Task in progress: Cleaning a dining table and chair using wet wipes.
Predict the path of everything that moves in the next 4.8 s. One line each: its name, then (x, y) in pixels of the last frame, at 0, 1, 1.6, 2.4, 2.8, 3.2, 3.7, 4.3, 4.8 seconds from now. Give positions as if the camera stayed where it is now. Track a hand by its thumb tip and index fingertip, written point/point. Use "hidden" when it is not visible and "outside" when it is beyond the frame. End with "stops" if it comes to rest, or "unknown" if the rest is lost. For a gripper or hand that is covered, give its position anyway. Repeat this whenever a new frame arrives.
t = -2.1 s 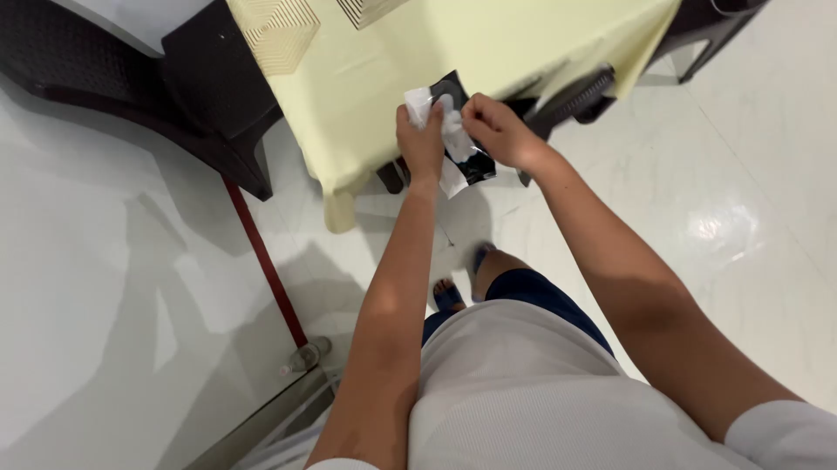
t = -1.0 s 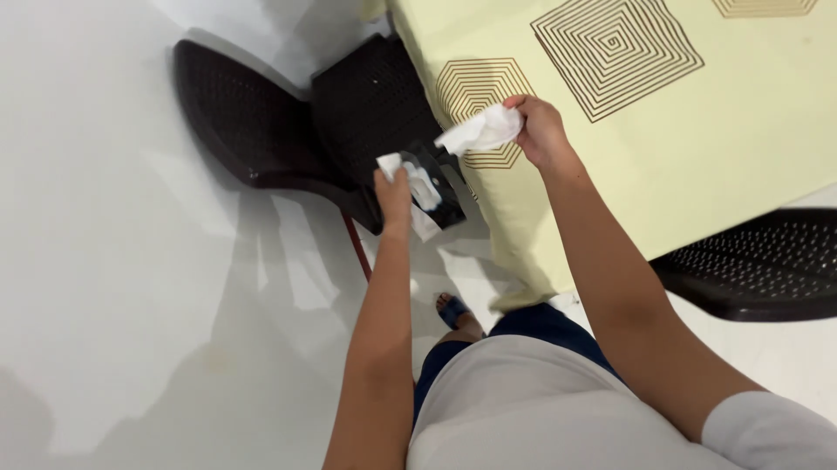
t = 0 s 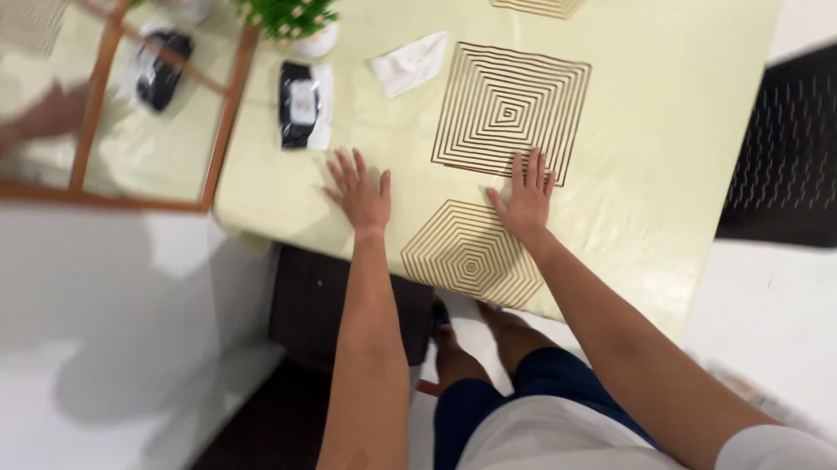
left hand: (387, 172)/(353, 149) (390, 168)/(352, 145) (500, 183)/(486, 142) (647, 224)/(653, 178) (643, 233)/(648, 188) (526, 161)/(520, 131) (471, 111)/(456, 74) (525, 12)/outside (502, 68)/(491, 41)
right hand: (490, 183)/(521, 149) (489, 183)/(522, 147) (532, 184)/(568, 156) (666, 211)/(710, 192) (663, 217)/(704, 200) (604, 164)/(610, 155) (563, 55)/(590, 23) (603, 22)/outside (548, 62)/(552, 45)

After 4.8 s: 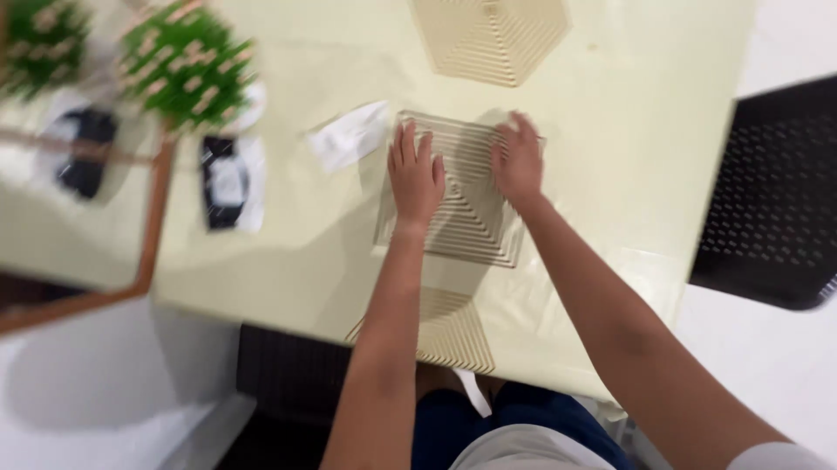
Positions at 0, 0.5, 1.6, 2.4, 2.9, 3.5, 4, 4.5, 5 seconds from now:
white wet wipe: (349, 136) (334, 158) (342, 205) (374, 261) (412, 240) (364, 237) (361, 222) (384, 225) (356, 209)
left hand: (440, 158)/(427, 130) (305, 217)/(278, 203) (291, 259)/(297, 253) (328, 264)/(335, 259) (343, 278)/(341, 281) (337, 247)/(333, 249) (305, 219)/(317, 225) (368, 255)/(358, 255) (317, 239)/(305, 240)
right hand: (494, 145)/(498, 126) (339, 162)/(345, 160) (332, 173)/(332, 181) (378, 269)/(374, 261) (392, 203)/(391, 215) (378, 232)/(379, 226) (364, 197)/(364, 197) (372, 196)/(377, 178) (326, 223)/(338, 179)

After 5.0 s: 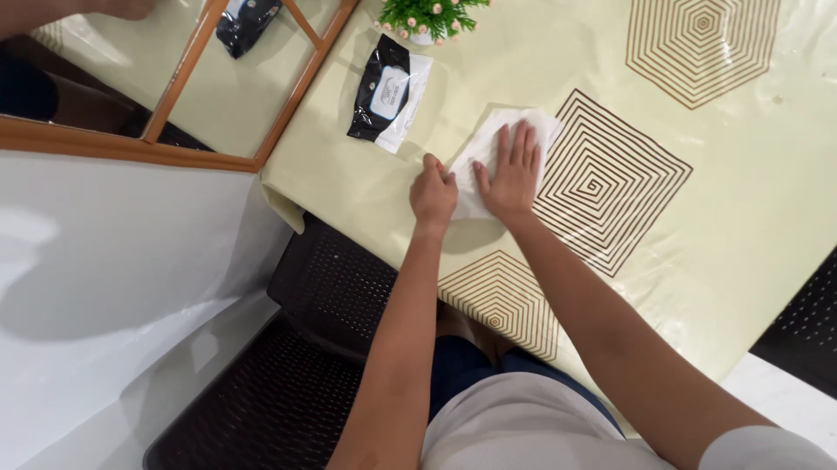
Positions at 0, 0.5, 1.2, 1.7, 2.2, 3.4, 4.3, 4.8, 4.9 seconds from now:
black and white wet wipes pack: (388, 94) (388, 94) (338, 116) (349, 96) (355, 102) stops
white wet wipe: (501, 159) (529, 64) (395, 81) (412, 164) (468, 95) (619, 83) (619, 129) (527, 282) (562, 292)
small flowering plant in white pot: (426, 17) (426, 17) (426, 17) (426, 17) outside outside stops
left hand: (454, 174)/(443, 170) (522, 113)/(503, 68) (355, 151)/(312, 122) (360, 140)/(340, 106) (447, 12)/outside (646, 87)/(646, 47) (639, 141)/(640, 99) (548, 300)/(539, 261) (581, 316)/(578, 275)
right hand: (476, 162)/(507, 124) (502, 80)/(522, 32) (367, 108)/(371, 57) (395, 191)/(385, 147) (431, 104)/(433, 58) (602, 91)/(633, 50) (585, 159)/(609, 114) (511, 309)/(523, 266) (536, 318)/(552, 278)

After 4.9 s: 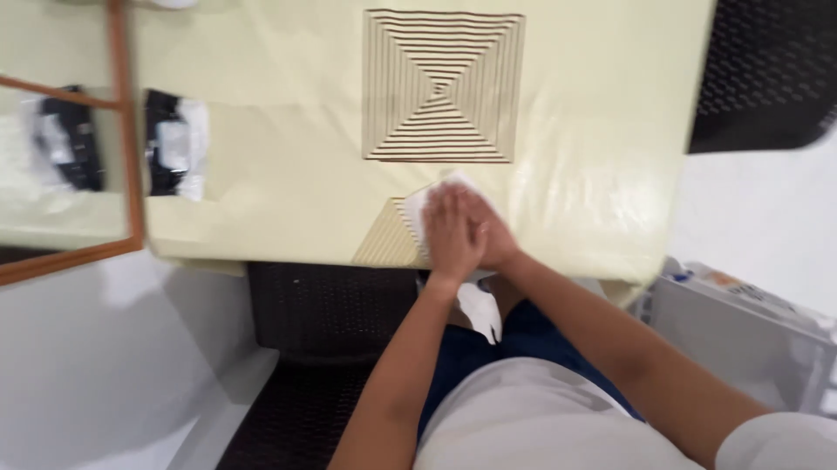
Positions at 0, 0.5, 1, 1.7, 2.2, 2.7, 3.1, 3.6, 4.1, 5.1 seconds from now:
white wet wipe: (449, 214) (531, 66) (555, 97) (639, 119) outside outside outside outside outside outside
left hand: (485, 225)/(458, 190) (567, 73)/(542, 32) (584, 109)/(562, 74) (674, 122)/(649, 89) outside outside outside outside outside outside
right hand: (437, 251)/(425, 207) (528, 104)/(527, 48) (554, 134)/(548, 85) (646, 154)/(633, 110) outside outside outside outside outside outside

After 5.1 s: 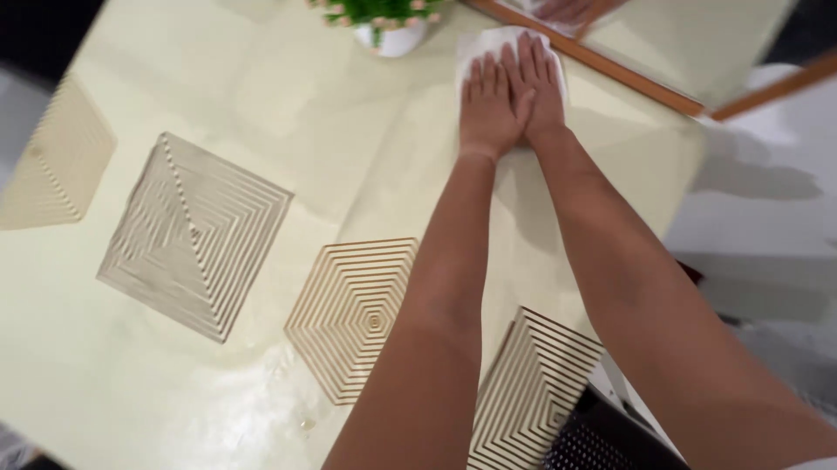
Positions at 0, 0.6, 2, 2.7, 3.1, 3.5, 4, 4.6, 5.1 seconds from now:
white wet wipe: (507, 68) (306, 117) (550, 213) (404, 276) (241, 305) outside (377, 360) outside outside
left hand: (533, 98)/(500, 64) (335, 141)/(292, 129) (589, 254)/(551, 206) (427, 307)/(388, 274) outside outside outside outside outside
right hand: (502, 89)/(507, 46) (313, 142)/(296, 110) (553, 233)/(553, 198) (399, 288)/(394, 252) (229, 333)/(214, 293) outside (364, 375)/(358, 338) outside/(358, 457) outside

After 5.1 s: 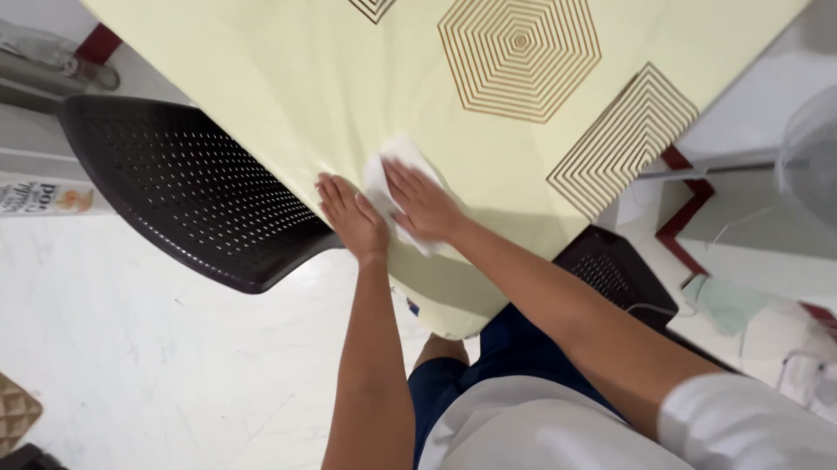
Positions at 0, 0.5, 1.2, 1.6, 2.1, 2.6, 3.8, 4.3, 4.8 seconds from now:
white wet wipe: (405, 191) (600, 98) (389, 28) (335, 168) (496, 247) (461, 113) (437, 226) (349, 143) (97, 156)
left hand: (358, 191)/(335, 172) (370, 186)/(353, 162) (351, 191)/(320, 176) (335, 207)/(312, 188) (480, 288)/(484, 251) (452, 176)/(439, 140) (417, 209)/(403, 177) (276, 222)/(252, 190) (13, 205)/(16, 174)
right hand: (400, 208)/(390, 166) (573, 104)/(605, 70) (370, 47)/outside (324, 194)/(321, 156) (473, 255)/(498, 230) (452, 127)/(473, 94) (413, 249)/(417, 214) (355, 144)/(341, 127) (101, 145)/(69, 122)

